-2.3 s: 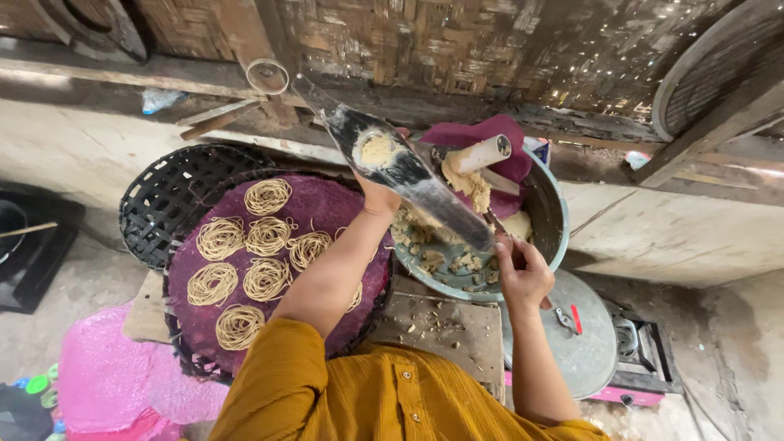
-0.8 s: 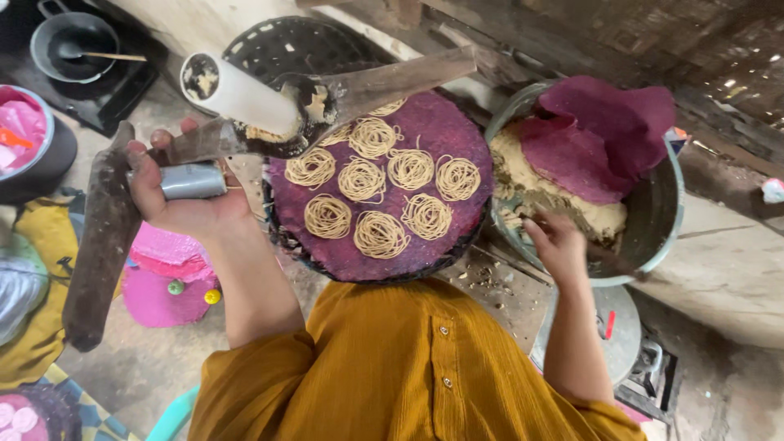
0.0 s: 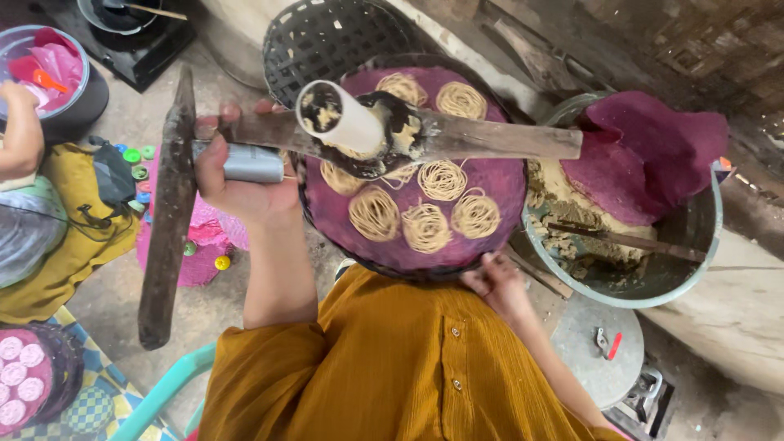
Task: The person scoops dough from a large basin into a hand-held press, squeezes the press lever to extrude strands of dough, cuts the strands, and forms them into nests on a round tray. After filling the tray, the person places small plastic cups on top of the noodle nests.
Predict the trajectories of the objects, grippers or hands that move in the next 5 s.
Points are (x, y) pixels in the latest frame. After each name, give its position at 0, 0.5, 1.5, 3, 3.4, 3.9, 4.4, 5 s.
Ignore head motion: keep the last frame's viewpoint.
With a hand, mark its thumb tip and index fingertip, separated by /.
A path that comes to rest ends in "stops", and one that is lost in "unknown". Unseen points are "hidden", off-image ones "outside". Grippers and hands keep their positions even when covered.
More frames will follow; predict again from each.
wooden press half with metal cylinder: (175, 172) (221, 158) (202, 177) (482, 162) (509, 163) (638, 204) (627, 231) (614, 205)
wooden press half with white plunger: (374, 131) (414, 137) (392, 148) (653, 173) (571, 169) (697, 233) (670, 239) (664, 215)
left hand: (217, 143)/(209, 122) (263, 131)/(257, 106) (248, 150)/(238, 125) (492, 185)/(517, 139) (506, 189)/(531, 152) (675, 170)/(671, 51) (731, 161)/(663, 62) (616, 54)/(598, 55)
right hand: (485, 253)/(478, 251) (503, 222)/(504, 221) (458, 165)/(456, 149) (593, 238)/(655, 162) (519, 238)/(609, 184) (652, 321)/(620, 258) (639, 304)/(618, 277) (634, 279)/(604, 248)

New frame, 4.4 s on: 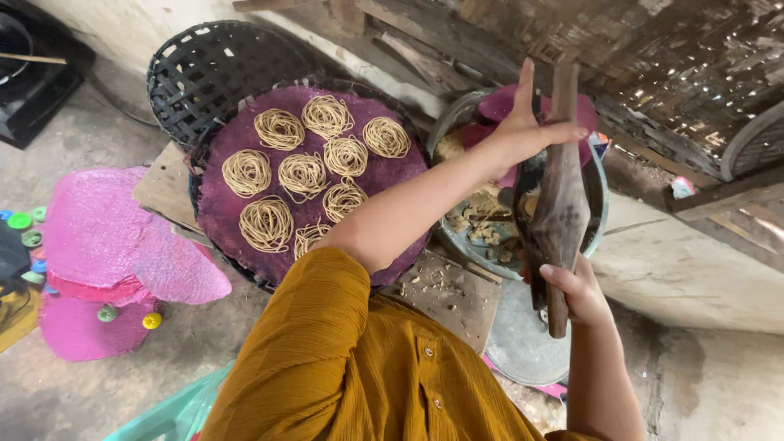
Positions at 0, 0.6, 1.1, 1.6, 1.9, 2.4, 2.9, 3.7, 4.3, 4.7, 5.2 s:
wooden press half with metal cylinder: (527, 208) (513, 186) (462, 188) (437, 173) (425, 176) (413, 170) (441, 199) (380, 136) (236, 228) (250, 231) (267, 233)
wooden press half with white plunger: (561, 208) (553, 188) (513, 163) (473, 159) (465, 166) (460, 179) (477, 192) (415, 153) (171, 203) (186, 206) (208, 207)
left hand: (589, 133)/(524, 56) (478, 53)/(473, 56) (418, 25)/(480, 12) (349, 25)/(391, 56) (335, 14)/(378, 53) (327, 28)/(369, 64) (446, 163)/(449, 174) (406, 178)/(400, 130) (253, 185)/(236, 159) (262, 181)/(249, 162) (269, 183)/(259, 169)
right hand: (550, 271)/(531, 251) (539, 249)/(515, 227) (550, 220)/(485, 216) (509, 211)/(485, 217) (502, 223)/(486, 209) (498, 239)/(483, 227) (498, 250)/(485, 229) (452, 208)/(435, 190) (428, 183)/(410, 168) (427, 180)/(419, 170) (415, 181)/(422, 165)

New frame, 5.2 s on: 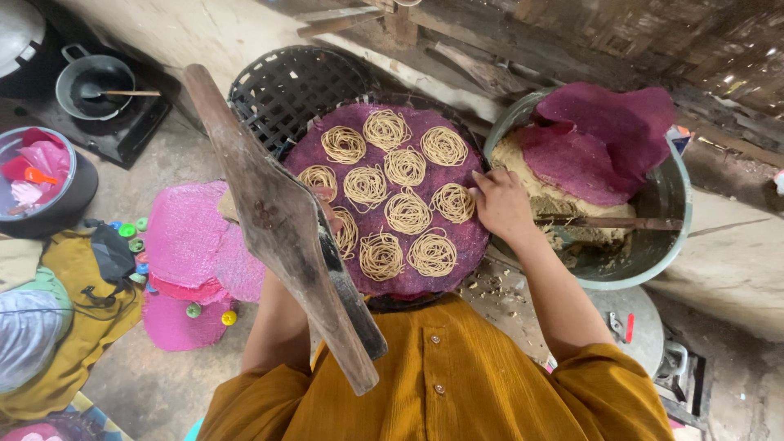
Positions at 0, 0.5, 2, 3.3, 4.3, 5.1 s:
wooden press half with metal cylinder: (328, 245) (336, 250) (477, 184) (483, 197) (411, 154) (348, 247)
wooden press half with white plunger: (277, 223) (285, 222) (508, 175) (517, 200) (448, 161) (315, 198)
left hand: (330, 199)/(321, 185) (333, 200)/(327, 190) (397, 40)/(445, 30) (480, 127)/(493, 158) (454, 189)/(444, 152) (365, 199)/(356, 165)
right hand: (469, 190)/(477, 173) (442, 216)/(445, 197) (553, 208)/(535, 230) (555, 250)/(546, 250) (501, 204)/(477, 200) (472, 218)/(472, 209)

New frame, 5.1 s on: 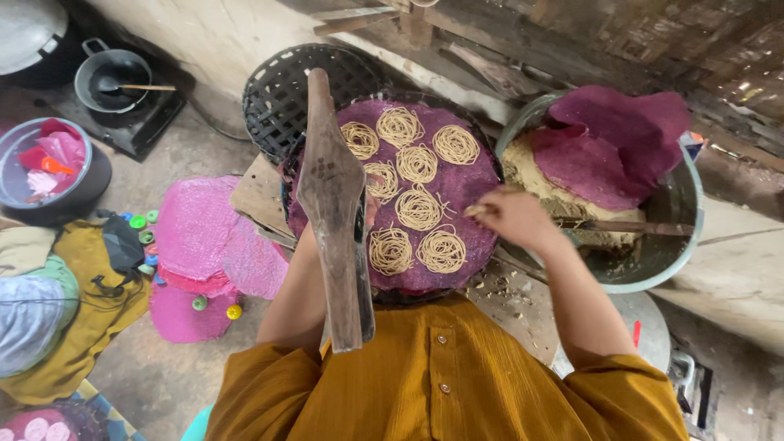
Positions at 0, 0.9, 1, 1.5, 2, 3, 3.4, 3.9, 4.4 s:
wooden press half with metal cylinder: (361, 239) (402, 307) (397, 311) (403, 323) (403, 325) (411, 332) (407, 338) (439, 240) (463, 167)
wooden press half with white plunger: (331, 190) (367, 209) (358, 213) (365, 216) (368, 218) (380, 217) (375, 220) (388, 215) (495, 165)
left hand: (380, 192)/(372, 159) (391, 223)/(393, 185) (386, 225)/(388, 188) (383, 233)/(387, 200) (387, 237)/(388, 199) (393, 245)/(400, 199) (389, 249)/(397, 198) (398, 245)/(404, 191) (462, 195)/(452, 192)
right hand: (483, 216)/(483, 207) (460, 208)/(440, 192) (470, 211)/(446, 200) (474, 223)/(454, 219) (463, 228)/(464, 221) (457, 229)/(454, 225) (469, 241)/(467, 234) (477, 228)/(475, 225) (542, 226)/(514, 231)

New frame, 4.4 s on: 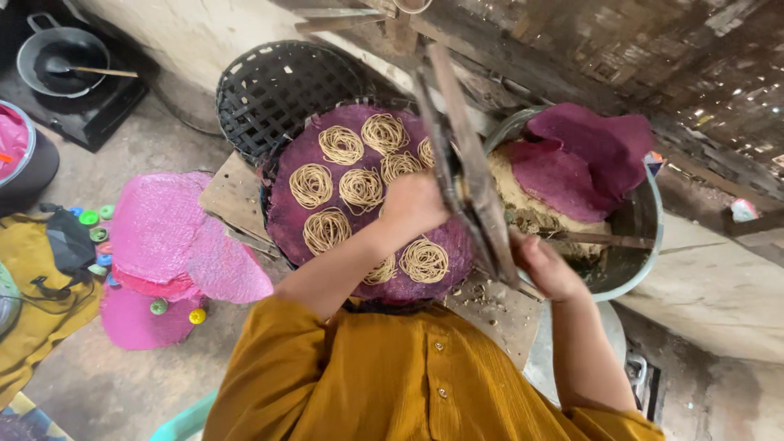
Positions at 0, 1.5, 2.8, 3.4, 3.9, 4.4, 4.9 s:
wooden press half with metal cylinder: (447, 178) (476, 189) (487, 210) (573, 210) (531, 224) (539, 225) (539, 225)
wooden press half with white plunger: (478, 178) (506, 187) (520, 209) (594, 212) (546, 218) stops
left hand: (444, 205)/(435, 202) (379, 35)/(445, 32) (475, 196)/(469, 214) (400, 143)/(410, 131) (282, 188)/(277, 166) (242, 225)/(236, 211) (266, 232)/(261, 217)
right hand: (521, 238)/(493, 242) (549, 234)/(550, 231) (551, 265)/(542, 268) (581, 263)/(571, 267) (530, 248)/(533, 241) (478, 262)/(487, 242) (489, 248)/(482, 236)

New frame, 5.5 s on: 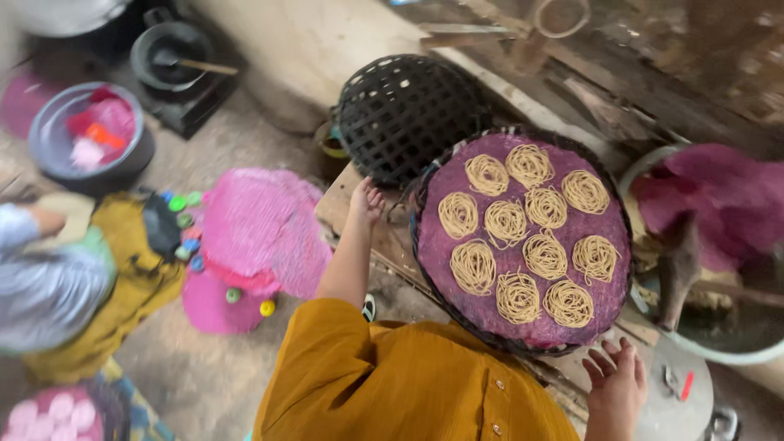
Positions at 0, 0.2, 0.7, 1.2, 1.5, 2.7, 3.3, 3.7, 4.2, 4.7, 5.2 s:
round tray with purple liner and noodle nests: (524, 241) (524, 241) (524, 241) (524, 241) (524, 241) (524, 241) (527, 241) (528, 240) (540, 234) stops
black woven lattice tray: (410, 119) (411, 120) (370, 117) (197, 238) (244, 348) hidden hidden hidden hidden hidden hidden
stack of small colorful plastic cups: hidden hidden hidden hidden hidden hidden hidden hidden (432, 242) (414, 246) (394, 251)
left hand: (372, 152)/(373, 162) (386, 140)/(380, 141) (340, 150)/(334, 145) (207, 302)/(207, 283) (246, 389)/(238, 382) (374, 261)/(374, 260) (438, 236)/(447, 235) (438, 244)/(455, 237) (444, 226)/(440, 207) (460, 242)/(473, 209) (410, 260)/(406, 220)
right hand: (633, 345)/(623, 335) (612, 376)/(607, 366) (595, 394)/(588, 384) (604, 347)/(596, 342) (596, 330)/(593, 327) (625, 366)/(609, 354) (601, 328)/(603, 304) (603, 326)/(609, 309) (617, 345)/(615, 330) (613, 379)/(612, 365) (588, 362)/(606, 346)

